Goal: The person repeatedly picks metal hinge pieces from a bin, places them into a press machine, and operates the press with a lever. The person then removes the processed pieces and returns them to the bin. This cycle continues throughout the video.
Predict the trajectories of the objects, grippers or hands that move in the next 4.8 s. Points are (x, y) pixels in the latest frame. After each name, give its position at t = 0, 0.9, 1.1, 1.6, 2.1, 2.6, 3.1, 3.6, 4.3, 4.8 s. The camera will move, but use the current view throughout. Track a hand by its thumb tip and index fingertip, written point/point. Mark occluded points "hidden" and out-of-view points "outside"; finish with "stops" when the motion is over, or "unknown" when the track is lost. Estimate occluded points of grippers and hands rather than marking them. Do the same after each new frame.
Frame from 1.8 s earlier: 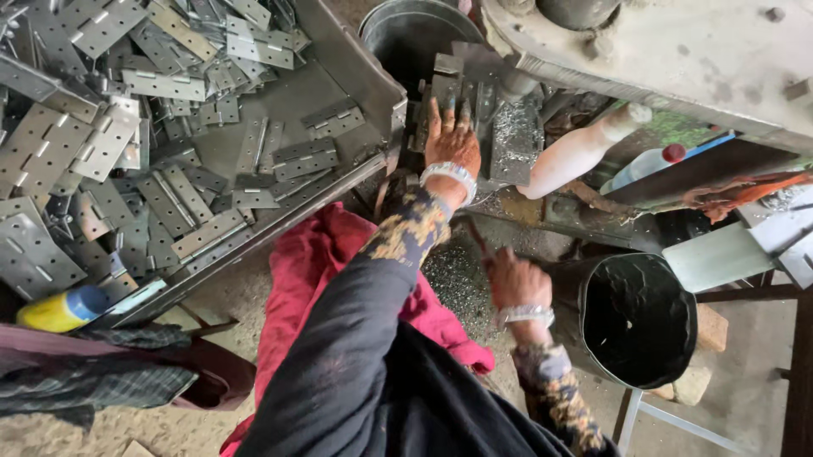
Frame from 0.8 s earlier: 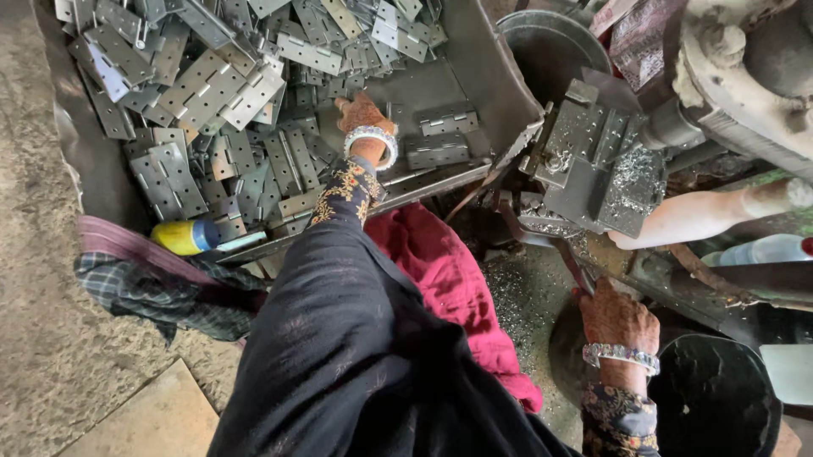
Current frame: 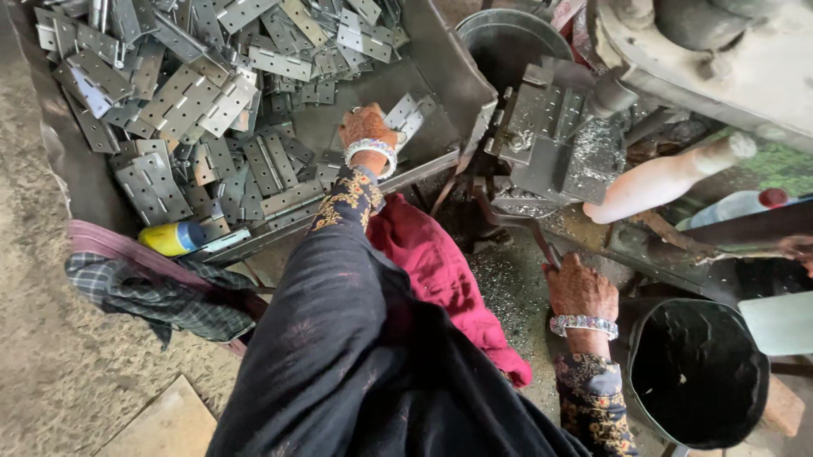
steel hinge: (405, 118) (573, 129) (572, 114) (579, 98) (575, 94) (569, 111) (555, 181) (553, 159) (557, 130) (566, 122)
left hand: (392, 137)/(379, 122) (534, 193)/(544, 173) (555, 198)/(548, 163) (549, 169)/(543, 153) (547, 158)/(547, 144) (551, 145)/(548, 132) (540, 215)/(538, 191) (538, 184)/(539, 162) (549, 168)/(543, 159) (549, 159)/(550, 144)
right hand: (542, 270)/(567, 274) (542, 269)/(564, 259) (543, 271)/(562, 261) (534, 276)/(550, 283) (540, 278)/(560, 286) (539, 277)/(559, 282) (552, 269)/(576, 267) (550, 261)/(572, 258) (542, 274)/(562, 282) (541, 278)/(556, 296)

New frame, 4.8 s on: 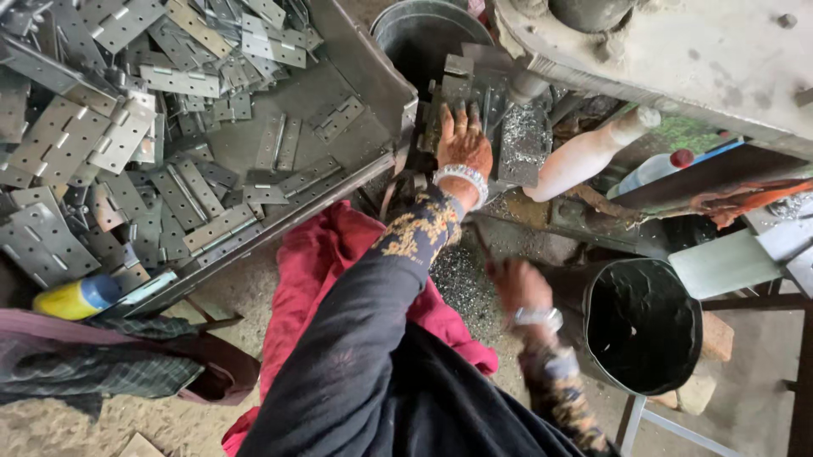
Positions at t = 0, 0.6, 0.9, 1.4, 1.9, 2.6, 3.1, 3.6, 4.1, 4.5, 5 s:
steel hinge: (485, 108) (488, 91) (477, 102) (477, 102) (477, 102) (477, 102) (477, 102) hidden hidden hidden hidden
steel hinge: (310, 176) (310, 176) (310, 176) (310, 176) (281, 149) (277, 186) (469, 145) (480, 103) (481, 88) stops
left hand: (475, 147)/(475, 131) (484, 127)/(480, 105) (314, 166)/(309, 160) (281, 145)/(245, 121) (298, 153)/(265, 128) (275, 174)/(275, 172) (467, 149)/(468, 119) (475, 164)/(466, 160) (472, 147)/(467, 126) (474, 140)/(470, 124) (477, 129)/(473, 114)
right hand: (489, 264)/(506, 279) (485, 274)/(500, 276) (485, 266)/(502, 264) (481, 268)/(498, 253) (484, 267)/(504, 258) (482, 272)/(504, 259) (482, 267)/(501, 253) (484, 263)/(503, 257) (482, 269)/(497, 265) (488, 268)/(501, 265) (483, 266)/(502, 274)

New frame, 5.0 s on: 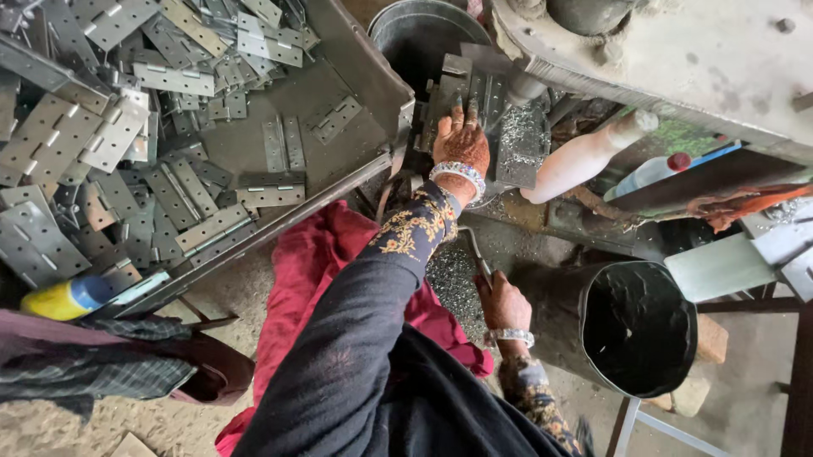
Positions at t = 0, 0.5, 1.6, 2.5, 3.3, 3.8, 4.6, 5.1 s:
steel hinge: (486, 102) (507, 193) (484, 140) (483, 122) (487, 102) (480, 133) stops
left hand: (479, 140)/(476, 126) (488, 199)/(498, 181) (484, 172)/(477, 164) (477, 160)/(472, 150) (483, 137)/(477, 119) (288, 168)/(266, 154) (291, 147)/(262, 128) (283, 151)/(271, 140)
right hand: (482, 276)/(500, 284) (488, 267)/(508, 266) (488, 275)/(502, 282) (485, 275)/(502, 282) (480, 280)/(497, 284) (494, 283)/(506, 276) (490, 279)/(507, 262) (489, 282)/(508, 277)

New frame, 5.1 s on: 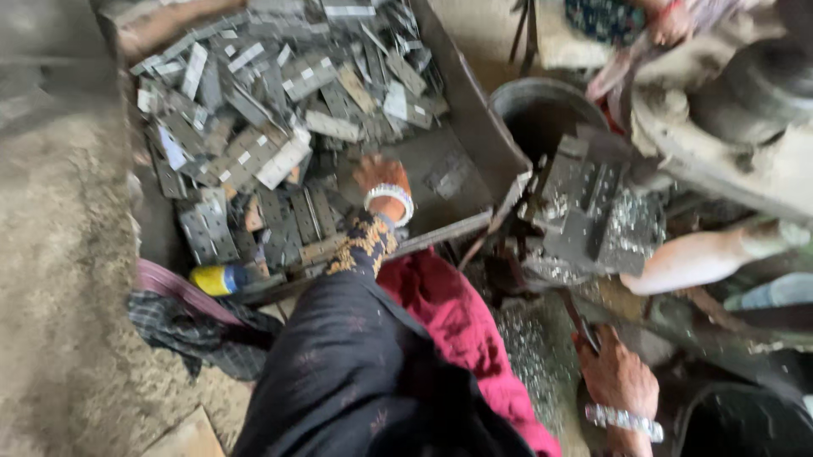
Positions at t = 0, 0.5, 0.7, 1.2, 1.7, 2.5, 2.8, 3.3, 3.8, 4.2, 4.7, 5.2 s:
metal press lever: (578, 321) (573, 314) (572, 312) (571, 313) (574, 312) (557, 323) (555, 325) (555, 328) (548, 305) (556, 301) (558, 318) (551, 316)
steel hinge: (448, 178) (448, 158) (451, 158) (611, 238) (616, 189) (615, 167) (607, 173) (607, 182) (619, 245) (612, 253) (595, 217) (600, 202)
left hand: (398, 175)/(390, 164) (445, 172)/(432, 156) (440, 176)/(428, 167) (561, 261)/(570, 252) (565, 247)/(559, 240) (574, 228)/(574, 212) (575, 214)/(577, 195) (577, 206)/(583, 190) (556, 248)/(565, 235) (559, 256)/(550, 227) (567, 237)/(563, 209) (576, 227)/(570, 200)
right hand: (576, 336)/(597, 336) (572, 333)/(594, 328) (568, 333)/(591, 327) (566, 330)/(587, 323) (563, 332)/(585, 326) (550, 337)/(567, 345) (556, 342)/(565, 351) (545, 344)/(559, 355) (552, 322)/(562, 328) (543, 325)/(573, 315) (552, 335)/(573, 337) (548, 340)/(565, 352)

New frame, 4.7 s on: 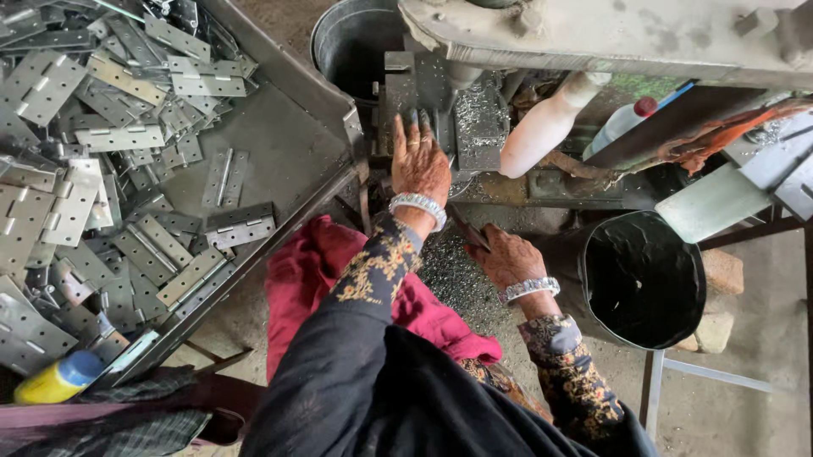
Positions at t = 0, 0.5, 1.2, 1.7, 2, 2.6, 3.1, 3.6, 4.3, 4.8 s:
metal press lever: (469, 232) (465, 232) (463, 235) (472, 225) (477, 232) (480, 214) (484, 219) (473, 214) (471, 210) (473, 220)
steel hinge: (434, 129) (434, 111) (428, 91) (434, 81) (434, 84) (434, 84) (434, 84) (434, 84) (434, 84) hidden
steel hinge: (225, 178) (225, 178) (225, 178) (225, 178) (225, 178) (248, 161) (253, 167) (270, 158) (435, 151) (438, 96)
left hand: (440, 155)/(425, 129) (444, 142)/(428, 117) (430, 142)/(421, 122) (438, 127)/(432, 107) (447, 122)/(439, 104) (272, 174)/(239, 163) (278, 173)/(235, 146) (277, 165)/(268, 155) (425, 146)/(422, 119) (454, 165)/(434, 142)
right hand: (469, 250)/(489, 242) (471, 255)/(490, 258) (464, 254)/(482, 255) (476, 250)/(495, 258) (481, 256)/(497, 249) (503, 203)/(515, 207) (507, 213)/(518, 209) (495, 211)/(507, 211) (482, 221)/(504, 206) (472, 240)/(496, 223)

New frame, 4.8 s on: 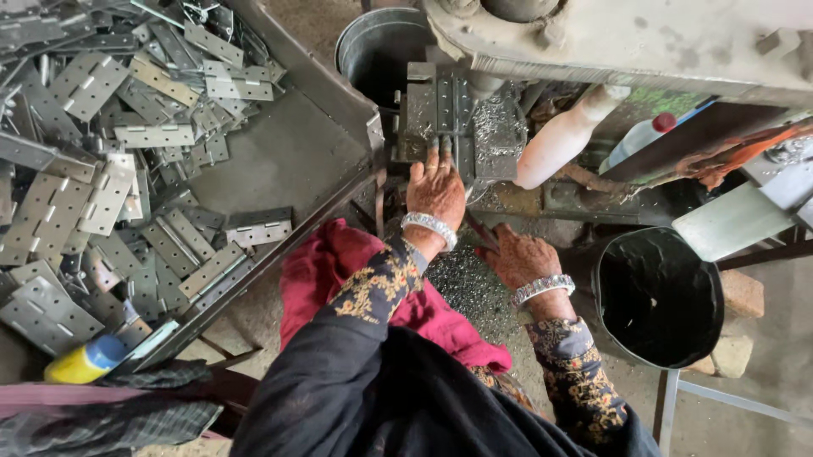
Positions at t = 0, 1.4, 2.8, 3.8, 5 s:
steel hinge: (453, 109) (449, 111) (447, 131) (445, 110) (444, 116)
left hand: (465, 176)/(447, 154) (451, 149)/(446, 133) (464, 164)/(453, 154) (453, 144)/(444, 133) (459, 145)/(456, 131)
right hand: (479, 250)/(502, 234) (483, 264)/(504, 267) (480, 246)/(502, 238) (500, 254)/(504, 243) (516, 262)/(510, 243)

